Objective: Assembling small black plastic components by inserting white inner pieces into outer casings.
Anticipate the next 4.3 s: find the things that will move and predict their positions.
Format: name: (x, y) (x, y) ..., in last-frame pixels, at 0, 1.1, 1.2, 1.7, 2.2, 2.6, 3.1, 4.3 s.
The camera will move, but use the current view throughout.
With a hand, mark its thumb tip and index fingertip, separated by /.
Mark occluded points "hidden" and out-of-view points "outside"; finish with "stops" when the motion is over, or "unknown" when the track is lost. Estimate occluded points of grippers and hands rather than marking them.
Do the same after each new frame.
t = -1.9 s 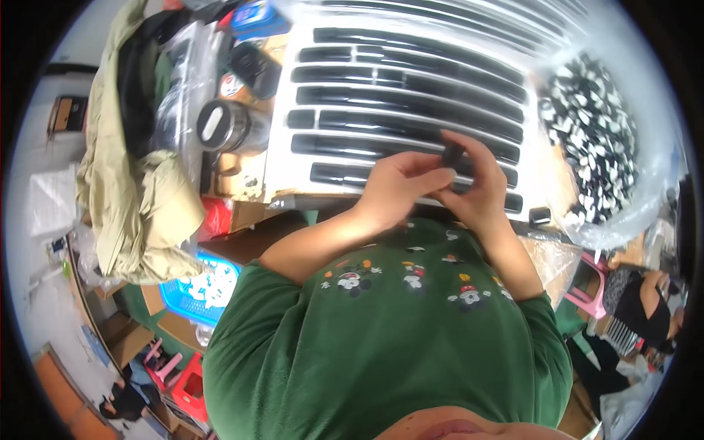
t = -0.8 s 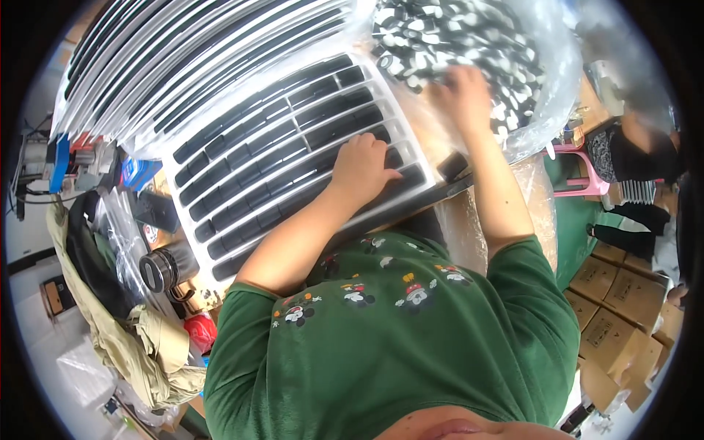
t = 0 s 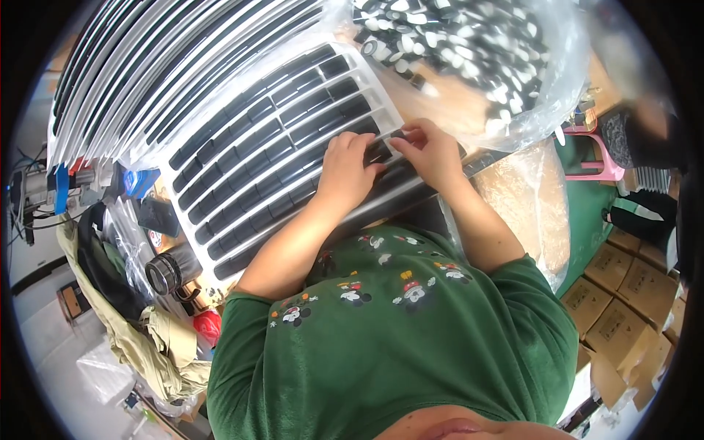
black plastic casing: (377, 151) (392, 157) (388, 158) (413, 149) (429, 140) stops
white insert with black base: (400, 134) (396, 141) (391, 142) (416, 134) hidden hidden hidden hidden
white insert with black base: hidden hidden hidden hidden (415, 82) (388, 142) (364, 147) (369, 151)
left hand: (380, 167)/(372, 144) (409, 170)/(390, 132) (406, 166)/(385, 136) (400, 163)/(386, 140) (361, 172)/(354, 152) (358, 179)/(353, 151) (366, 173)/(353, 142) (370, 161)/(365, 141)
right hand: (395, 144)/(406, 133) (394, 181)/(402, 133) (392, 182)/(399, 136) (415, 178)/(424, 132) (416, 87)/(415, 79) (393, 151)/(395, 139) (373, 161)/(371, 149) (377, 186)/(383, 144)

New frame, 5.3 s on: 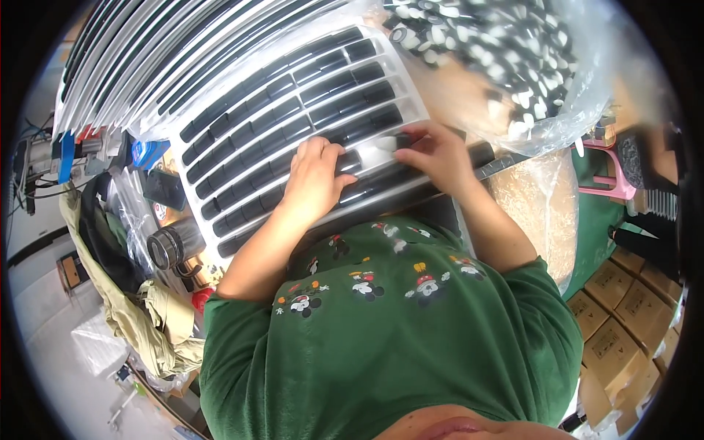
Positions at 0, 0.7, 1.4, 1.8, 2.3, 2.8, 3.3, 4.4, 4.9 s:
black plastic casing: (348, 162) (360, 172) (395, 221) (367, 152) (358, 159) stops
black plastic casing: hidden hidden (316, 177) (317, 177) (318, 176) (309, 177) (332, 169) (301, 181) (309, 184)
white insert with black base: (392, 143) (373, 164) hidden hidden hidden hidden hidden hidden hidden
white insert with black base: hidden hidden hidden hidden (452, 109) (347, 147) (353, 150) hidden hidden
left hand: (349, 181)/(342, 152) (358, 193)/(358, 157) (405, 243)/(409, 196) (373, 170)/(366, 141) (323, 186)/(319, 170) (335, 181)/(314, 159) (356, 176)/(343, 129) (330, 183)/(329, 160) (326, 189)/(310, 160)
right hand: (399, 156)/(406, 131) (371, 185)/(373, 156) (419, 226)/(364, 186) (496, 96)/(499, 85) (455, 119)/(457, 112) (358, 153)/(362, 124) (363, 173)/(354, 139) (430, 61)/(426, 47) (447, 72)/(441, 62)

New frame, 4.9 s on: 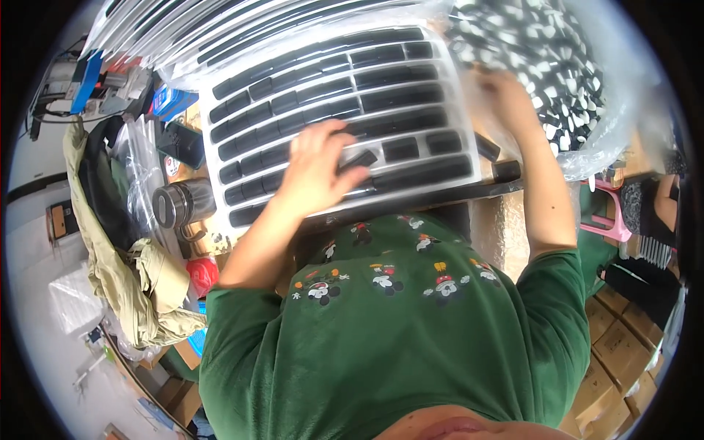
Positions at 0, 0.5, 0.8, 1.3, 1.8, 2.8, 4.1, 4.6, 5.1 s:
black plastic casing: hidden (330, 167) (329, 169) (338, 171) (372, 193) (324, 168) hidden (295, 182) (295, 182)
black plastic casing: hidden hidden hidden hidden (294, 176) hidden (316, 188) (346, 215) (355, 225)
white insert with black base: hidden (397, 144) (387, 142) (359, 167) hidden hidden hidden hidden hidden
white insert with black base: hidden hidden hidden hidden hidden (499, 82) (337, 180) hidden hidden
left hand: (361, 174)/(352, 142) (336, 183)/(330, 163) (333, 185)/(333, 165) (346, 186)/(336, 159) (376, 205)/(385, 171) (327, 173)/(315, 151) (331, 204)/(308, 194) (354, 232)/(326, 227) (354, 233)/(328, 235)
right hand: (488, 90)/(484, 79) (413, 140)/(414, 136) (403, 139)/(400, 124) (373, 172)/(374, 155) (382, 185)/(383, 165) (497, 80)/(509, 69) (342, 190)/(337, 170) (367, 236)/(321, 204) (367, 247)/(329, 211)

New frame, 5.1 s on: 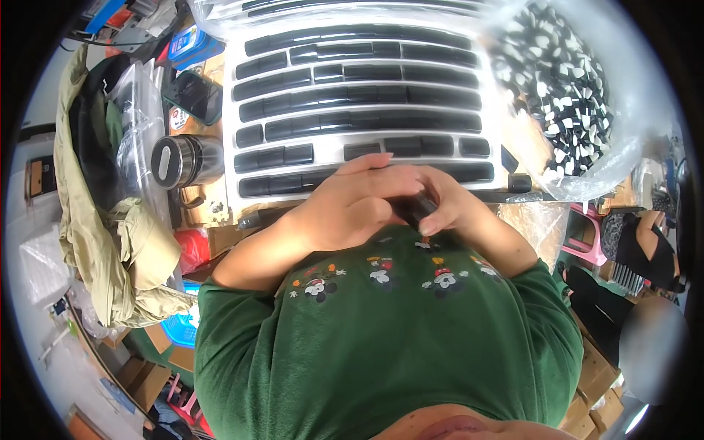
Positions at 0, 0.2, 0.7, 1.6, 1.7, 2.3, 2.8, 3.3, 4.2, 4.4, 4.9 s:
black plastic casing: (416, 207) (415, 202) (342, 151) hidden hidden (341, 152) stops
black plastic casing: (298, 154) (298, 154) (313, 152) (345, 147) (351, 148) (409, 207) (346, 174) (306, 156) stops
black plastic casing: (271, 158) (271, 158) (271, 158) (271, 158) (271, 158) (271, 158) (272, 158) (274, 157) (276, 161) (286, 153) (347, 151)
white insert with black base: hidden hidden hidden hidden hidden hidden hidden (532, 106) (394, 135) (364, 143) (347, 133)
left hand: (392, 217)/(377, 214) (396, 214)/(385, 213) (340, 172)/(339, 148) (347, 165)/(333, 136) (355, 167)/(342, 138) (393, 218)/(401, 181) (338, 192)/(341, 161) (277, 166)/(270, 141) (277, 173)/(274, 150) (281, 166)/(282, 149) (335, 155)/(338, 144)
right hand: (419, 231)/(373, 190) (413, 228)/(381, 190) (528, 105)/(529, 98) (398, 144)/(401, 109) (392, 152)/(394, 119) (437, 224)/(374, 180) (445, 159)/(435, 113) (534, 106)/(544, 113) (404, 144)/(404, 119) (380, 155)/(382, 129) (347, 179)/(346, 124)

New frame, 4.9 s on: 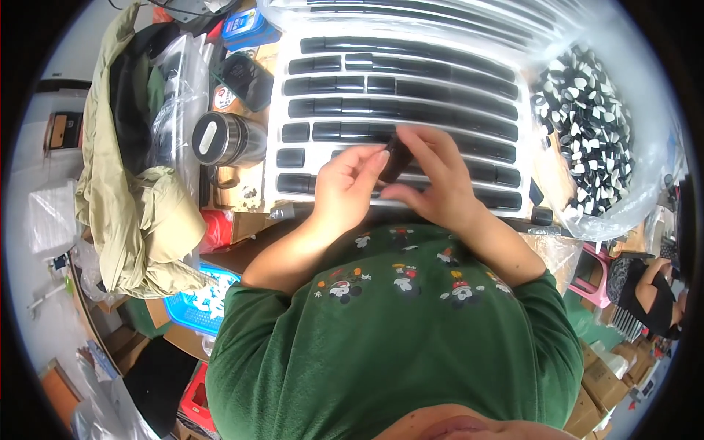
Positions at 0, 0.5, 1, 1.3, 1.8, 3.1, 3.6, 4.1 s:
black plastic casing: (394, 161) (395, 160) (310, 161) (312, 159) (308, 163) (354, 183) (276, 190) (293, 168)
black plastic casing: (290, 157) (290, 157) (290, 157) (290, 157) (290, 157) (290, 157) (290, 157) (315, 159)
left hand: (382, 162)/(385, 152) (378, 168)/(379, 158) (308, 172)/(308, 154) (285, 169)/(291, 147) (283, 168)/(275, 151) (378, 198)/(372, 165) (297, 190)/(290, 171) (303, 178)/(300, 151)
right hand: (391, 187)/(401, 134) (396, 196)/(405, 131) (543, 140)/(554, 126) (563, 140)/(566, 136) (552, 146)/(558, 145) (427, 177)/(424, 158) (357, 159)/(352, 151) (342, 165)/(321, 149)

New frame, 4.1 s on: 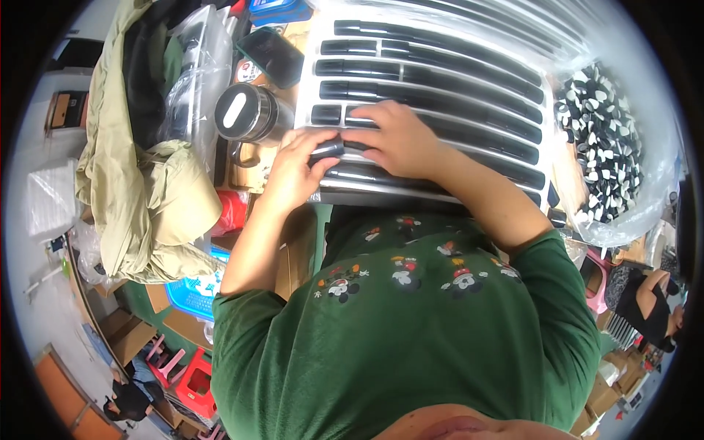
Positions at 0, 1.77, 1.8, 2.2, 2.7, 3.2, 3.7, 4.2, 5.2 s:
black plastic casing: (327, 150) (433, 126) stops
black plastic casing: (356, 142) (456, 131) stops
black plastic casing: (528, 155) (519, 152) (519, 151) (531, 156) (547, 206) (538, 158) stops
black plastic casing: hidden hidden hidden hidden (517, 147) (513, 147) (509, 147) (524, 150) (538, 170)
white insert with black base: hidden (557, 130) (557, 131) (541, 156) hidden hidden hidden hidden hidden
white insert with black base: hidden hidden hidden hidden hidden hidden (553, 149) (523, 156) hidden
left hand: (330, 161)/(330, 133) (511, 160)/(526, 150) (511, 160)/(527, 148) (527, 170)/(542, 145) (531, 213)/(548, 201) (526, 166)/(534, 152) (491, 158)/(498, 136) (504, 164)/(518, 144) (516, 184)/(525, 161)
right hand: (372, 151)/(353, 133) (560, 135)/(566, 139) (559, 138)/(565, 141) (541, 165)/(549, 154) (554, 169)/(531, 169) (582, 147)/(583, 142) (563, 150)/(562, 147) (529, 169)/(530, 154) (547, 155)/(537, 143)

